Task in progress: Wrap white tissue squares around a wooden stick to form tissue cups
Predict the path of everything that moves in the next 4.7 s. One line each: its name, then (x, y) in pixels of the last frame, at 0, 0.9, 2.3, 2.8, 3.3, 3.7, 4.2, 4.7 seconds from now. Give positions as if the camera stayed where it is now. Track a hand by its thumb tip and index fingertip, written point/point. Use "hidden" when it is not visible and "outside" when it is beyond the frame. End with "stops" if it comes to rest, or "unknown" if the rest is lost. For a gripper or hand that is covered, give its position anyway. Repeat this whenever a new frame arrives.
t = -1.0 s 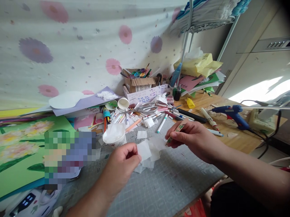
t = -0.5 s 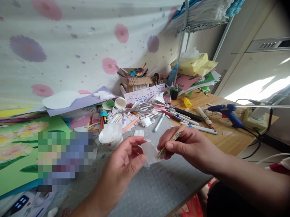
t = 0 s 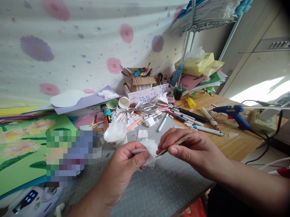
left hand: (149, 151)/(147, 159) (174, 184)/(156, 186) (159, 183)/(173, 183) (163, 188)/(176, 187) (153, 176)/(159, 179) (133, 144)/(129, 152) stops

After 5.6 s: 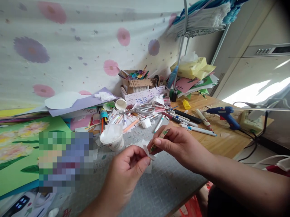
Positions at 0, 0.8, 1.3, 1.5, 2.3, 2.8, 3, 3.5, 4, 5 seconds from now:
flat wooden stick with green print: (159, 138) (158, 141) (158, 144) (159, 144) (158, 145) (161, 130) (162, 125) (162, 134) (158, 144) (159, 138)
white tissue square: (149, 153) (143, 152) (143, 150) (142, 149) (141, 148) (144, 151) (139, 149) (139, 146) (141, 150) (141, 150)
left hand: (149, 156)/(148, 161) (144, 152)/(149, 156) (145, 151)/(147, 155) (143, 150)/(146, 155) (145, 149)/(145, 157) (142, 153)/(143, 162) (137, 150)/(138, 157) (138, 147)/(143, 148) (144, 149)/(146, 154) (141, 148)/(146, 157)
right hand: (152, 140)/(154, 147) (148, 146)/(144, 151) (148, 150)/(146, 153) (148, 149)/(146, 151) (148, 153)/(145, 154) (153, 134)/(152, 137) (156, 130)/(154, 134) (152, 141)/(150, 143) (147, 153)/(145, 154) (149, 145)/(146, 148)

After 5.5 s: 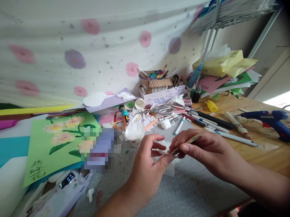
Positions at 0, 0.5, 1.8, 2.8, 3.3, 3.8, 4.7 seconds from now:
flat wooden stick with green print: (186, 144) (192, 140) (192, 139) hidden hidden hidden (185, 133)
white tissue square: (166, 151) (168, 152) (169, 156) (168, 156) (168, 156) (164, 154) (164, 154)
left hand: (174, 154)/(166, 145) (173, 154)/(172, 159) (172, 156)/(171, 166) (170, 151)/(170, 159) (170, 155)/(173, 160) (168, 148)/(170, 154) (169, 149)/(169, 158)
right hand: (181, 149)/(176, 152) (186, 144)/(183, 149) (184, 146)/(179, 147) (179, 140)/(175, 157) unknown

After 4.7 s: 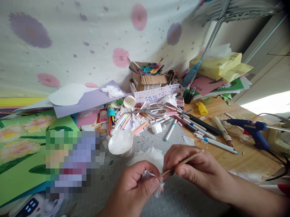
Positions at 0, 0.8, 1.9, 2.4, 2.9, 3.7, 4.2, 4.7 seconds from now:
flat wooden stick with green print: (182, 163) (184, 167) (184, 168) (184, 169) (184, 169) (185, 170) (186, 171) (184, 169)
white tissue square: (154, 182) (157, 186) (156, 187) (157, 187) (156, 187) (157, 187) (157, 188) (160, 182)
left hand: (161, 178)/(159, 185) (166, 182)/(163, 186) (166, 186)/(163, 187) (165, 186)/(163, 186) (165, 186)/(163, 187) (166, 186)/(164, 186) (166, 181)/(162, 184) (162, 176)/(160, 186)
right hand: (177, 172)/(169, 175) (177, 178)/(170, 181) (176, 180)/(171, 184) (175, 180)/(171, 184) (175, 180)/(171, 185) (176, 184)/(174, 187) (175, 182)/(173, 186) (173, 179)/(172, 183)

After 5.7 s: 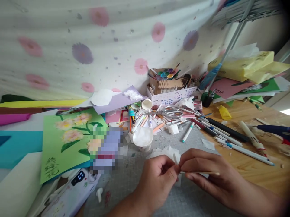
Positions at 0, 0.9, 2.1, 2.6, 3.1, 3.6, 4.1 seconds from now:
flat wooden stick with green print: (200, 173) (199, 165) (199, 164) (200, 153) (207, 149) (207, 160) (209, 162)
white tissue square: (178, 169) (180, 168) (180, 168) (175, 165) (175, 163) hidden hidden
left hand: (179, 166)/(178, 176) (181, 167)/(181, 172) (180, 172)/(182, 180) (170, 166)/(168, 174) (161, 160)/(161, 163) (181, 169)/(178, 173) (183, 178)/(182, 179)
right hand: (188, 178)/(183, 181) (190, 169)/(186, 171) (186, 169)/(187, 174) (193, 155)/(193, 159) (199, 152)/(199, 156) (200, 166)/(195, 169) (202, 170)/(196, 172)

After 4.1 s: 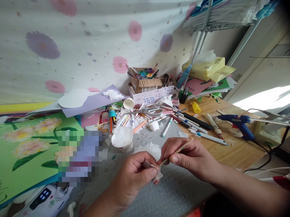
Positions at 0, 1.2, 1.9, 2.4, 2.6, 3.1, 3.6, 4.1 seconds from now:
flat wooden stick with green print: (177, 151) (177, 156) (178, 156) (178, 157) (178, 158) (179, 158) stops
right hand: (171, 159)/(167, 162) (170, 165)/(167, 169) (171, 166)/(167, 167) (172, 167)/(168, 167) (172, 168)/(168, 169) (171, 169)/(167, 170) (172, 170)/(168, 171) (172, 171)/(170, 171)

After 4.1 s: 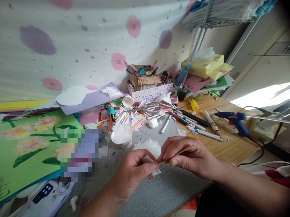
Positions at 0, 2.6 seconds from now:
left hand: (157, 166)/(157, 167) (156, 157)/(159, 161)

